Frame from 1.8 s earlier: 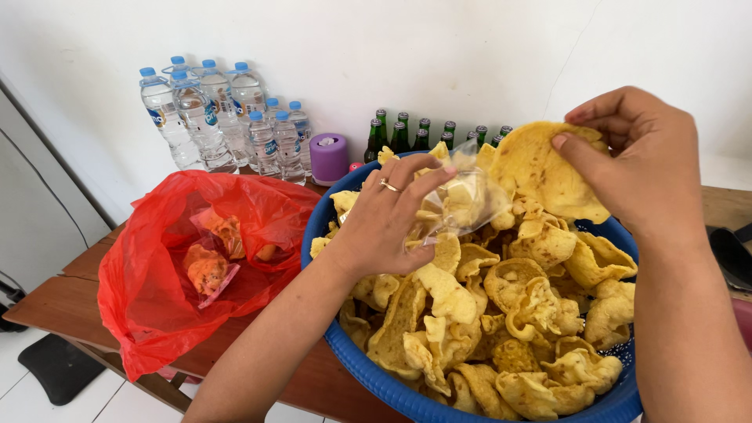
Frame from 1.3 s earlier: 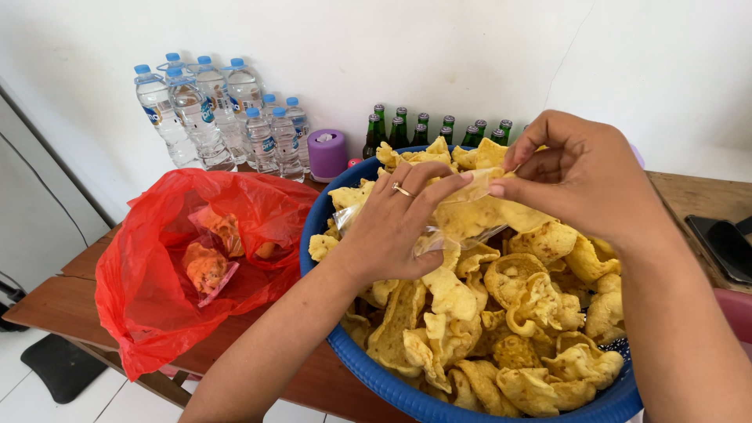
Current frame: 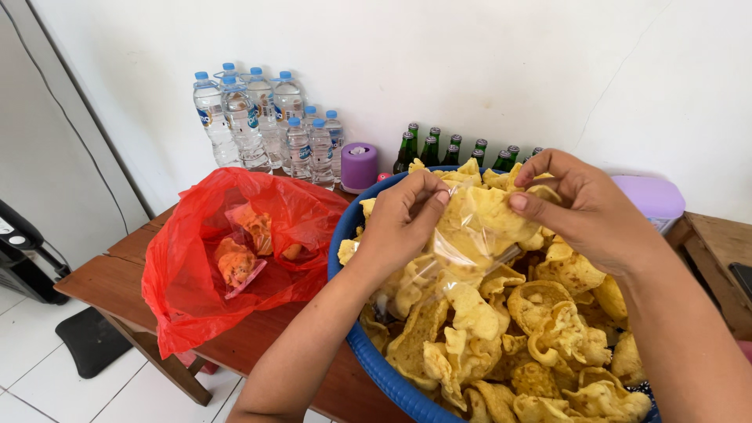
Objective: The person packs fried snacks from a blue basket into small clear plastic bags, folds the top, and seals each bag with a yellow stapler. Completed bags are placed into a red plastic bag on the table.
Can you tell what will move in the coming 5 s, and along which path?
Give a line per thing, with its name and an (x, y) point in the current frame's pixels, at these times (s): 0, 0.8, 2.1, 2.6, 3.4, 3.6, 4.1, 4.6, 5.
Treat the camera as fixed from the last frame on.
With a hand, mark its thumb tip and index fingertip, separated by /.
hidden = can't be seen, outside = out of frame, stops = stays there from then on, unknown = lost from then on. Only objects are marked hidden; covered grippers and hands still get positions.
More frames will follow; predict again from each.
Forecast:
small clear plastic bag: (452, 247) (431, 231) (496, 177) (498, 191) (414, 157) (415, 155) (400, 164) (393, 162) (396, 158)
round flat yellow cracker: (472, 223) (460, 179) (481, 203) (482, 213) (412, 173) (413, 171) (402, 175) stops
crinkled oblong yellow cracker: (419, 335) (419, 335) (419, 335) (419, 335) (419, 335) (419, 335) (419, 335) (424, 340) (446, 310)
large curved yellow cracker: hidden hidden hidden hidden (457, 266) (459, 263) (458, 254) (481, 267) (481, 267)
left hand: (446, 194)/(444, 199) (413, 146)/(421, 153) (491, 238)/(439, 143) (486, 262)/(464, 167) (426, 186)/(425, 148) (418, 180)/(426, 148) (400, 171)/(413, 141) (387, 162)/(404, 134) (381, 168)/(410, 137)
right hand: (513, 201)/(517, 188) (494, 188)/(508, 170) (559, 145)/(570, 149) (552, 167)/(559, 172) (467, 259)/(463, 249) (476, 271)/(456, 243) (485, 232)/(489, 218) (440, 352)/(428, 340) (446, 292)/(444, 279)

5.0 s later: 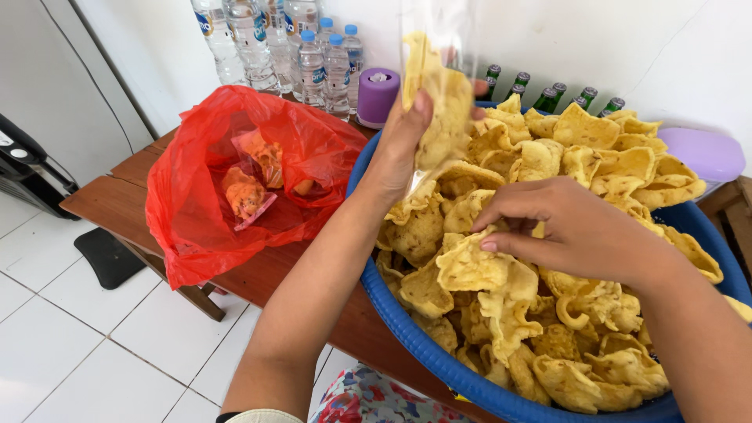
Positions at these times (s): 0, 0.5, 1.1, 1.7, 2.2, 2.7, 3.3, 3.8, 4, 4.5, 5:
small clear plastic bag: (437, 82) (480, 111) (473, 189) (475, 191) (493, 216) (465, 195) (436, 200) (473, 194) (499, 194) (509, 174) (437, 102)
round flat yellow cracker: (437, 103) (452, 156) (440, 199) (429, 203) (440, 234) (406, 210) (394, 219) (437, 222) (465, 221) (477, 211) (447, 132)
crinkled oblong yellow cracker: (472, 264) (536, 211) (602, 140) (576, 153) (564, 172) (512, 182) (455, 194) (480, 193) (512, 189) (515, 191) (432, 83)
large curved yellow cracker: (472, 211) (472, 211) (472, 211) (472, 211) (472, 211) (472, 211) (472, 211) (472, 211) (472, 211) (472, 211) (496, 211)
left hand: (420, 93)/(455, 56) (417, 112)/(505, 117) (434, 132)/(502, 157) (431, 131)/(496, 178) (475, 184)/(511, 197) (489, 191)/(511, 225) (492, 157)/(515, 243) (466, 107)/(526, 194) (454, 128)/(511, 148) (489, 217)/(522, 149) (443, 107)/(419, 57)
right hand: (480, 247)/(477, 232) (565, 200)/(557, 179) (665, 134)/(685, 124) (630, 135)/(647, 129) (621, 154)/(626, 132) (567, 185)/(577, 171) (500, 190)/(496, 169) (536, 157)/(550, 155) (573, 141)/(597, 141) (574, 157)/(598, 156) (540, 231)/(543, 222)

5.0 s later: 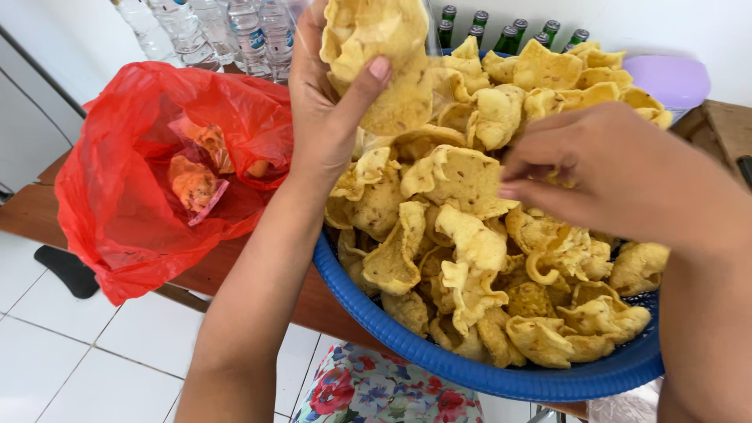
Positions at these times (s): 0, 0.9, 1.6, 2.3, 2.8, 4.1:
small clear plastic bag: (376, 59) (363, 66) (364, 74) (362, 64) (363, 66) (378, 88)
crinkled oblong yellow cracker: (370, 35) (347, 44) (345, 52) (352, 37) (355, 43) (349, 68)
folded yellow cracker: hidden hidden hidden hidden (426, 221) (441, 170)
left hand: (384, 64)/(347, 4) (374, 51)/(339, 20) (375, 59)/(339, 28) (377, 57)/(337, 16) (375, 56)/(335, 19) (380, 59)/(354, 49)
right hand: (507, 195)/(510, 184) (445, 260)/(456, 262) (392, 244)/(385, 236) (426, 256)/(419, 254) (450, 182)/(466, 174) (460, 306)/(461, 297)

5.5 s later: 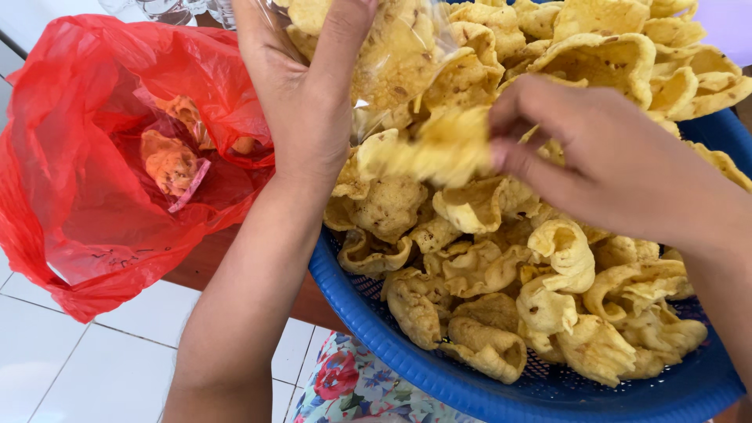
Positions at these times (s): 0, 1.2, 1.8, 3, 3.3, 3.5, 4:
small clear plastic bag: (382, 53) outside outside (552, 55) (560, 34) (565, 49) (568, 45)
round flat yellow cracker: (394, 68) (390, 63) (442, 77) (461, 81) (462, 67) (471, 80) (476, 76)
crinkled oblong yellow cracker: (323, 18) outside outside (533, 49) (535, 36) (540, 46) (543, 46)
rippled yellow cracker: (437, 150) (482, 55) hidden hidden hidden hidden hidden
left hand: (359, 0)/outside outside (431, 44)/outside (487, 117)/(483, 12) (484, 110)/outside (493, 123)/(492, 13) (492, 122)/(488, 7)
right hand: (483, 156)/(495, 138) (510, 108)/(532, 25) (441, 177)/(419, 128) outside outside outside outside

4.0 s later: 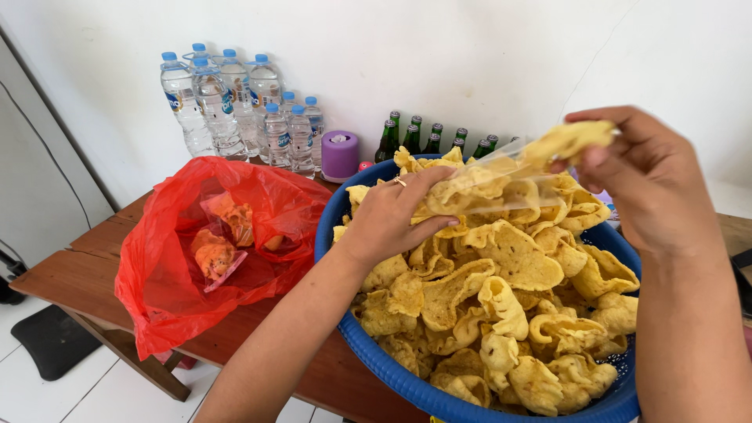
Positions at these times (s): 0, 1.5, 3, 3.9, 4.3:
small clear plastic bag: (488, 186) outside outside outside outside
round flat yellow cracker: (444, 197) outside outside outside outside
crinkled oblong yellow cracker: (476, 186) outside outside outside outside
small curled yellow cracker: (569, 141) outside outside outside outside
left hand: (455, 222)/(447, 167) outside outside outside outside
right hand: (583, 151)/(572, 127) outside outside outside outside

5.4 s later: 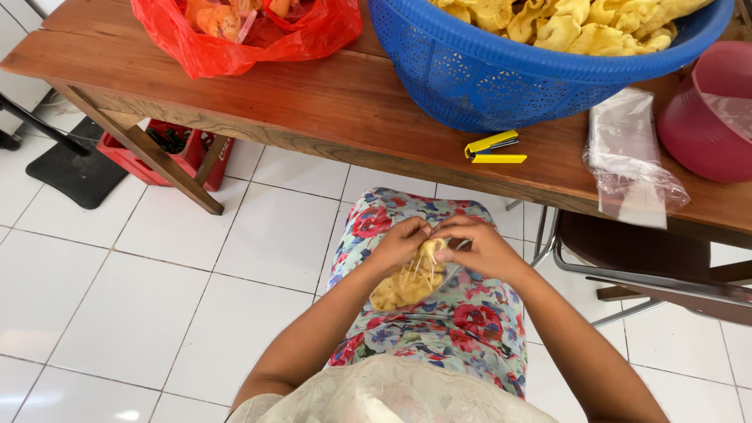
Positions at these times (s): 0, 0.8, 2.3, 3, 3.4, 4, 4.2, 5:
small clear plastic bag: (414, 276) (419, 261) (414, 270) (383, 165) (378, 122) (389, 114) stops
round flat yellow cracker: (397, 290) (399, 291) (399, 301) (386, 192) (384, 143) (393, 131) stops
crinkled oblong yellow cracker: (417, 280) (415, 268) (405, 275) (377, 168) (372, 120) (382, 110) stops
small curled yellow cracker: (435, 249) (464, 219) (465, 209) (553, 7) (524, 37) stops
left hand: (431, 228)/(434, 236) (394, 267)/(452, 262) (406, 277)/(423, 260) (378, 177)/(392, 143) (374, 123)/(386, 103) (381, 114)/(397, 98) (386, 113)/(400, 97) (382, 108)/(400, 94)
right hand: (439, 258)/(433, 239) (475, 207)/(471, 211) (483, 208)/(467, 188) outside outside outside outside outside

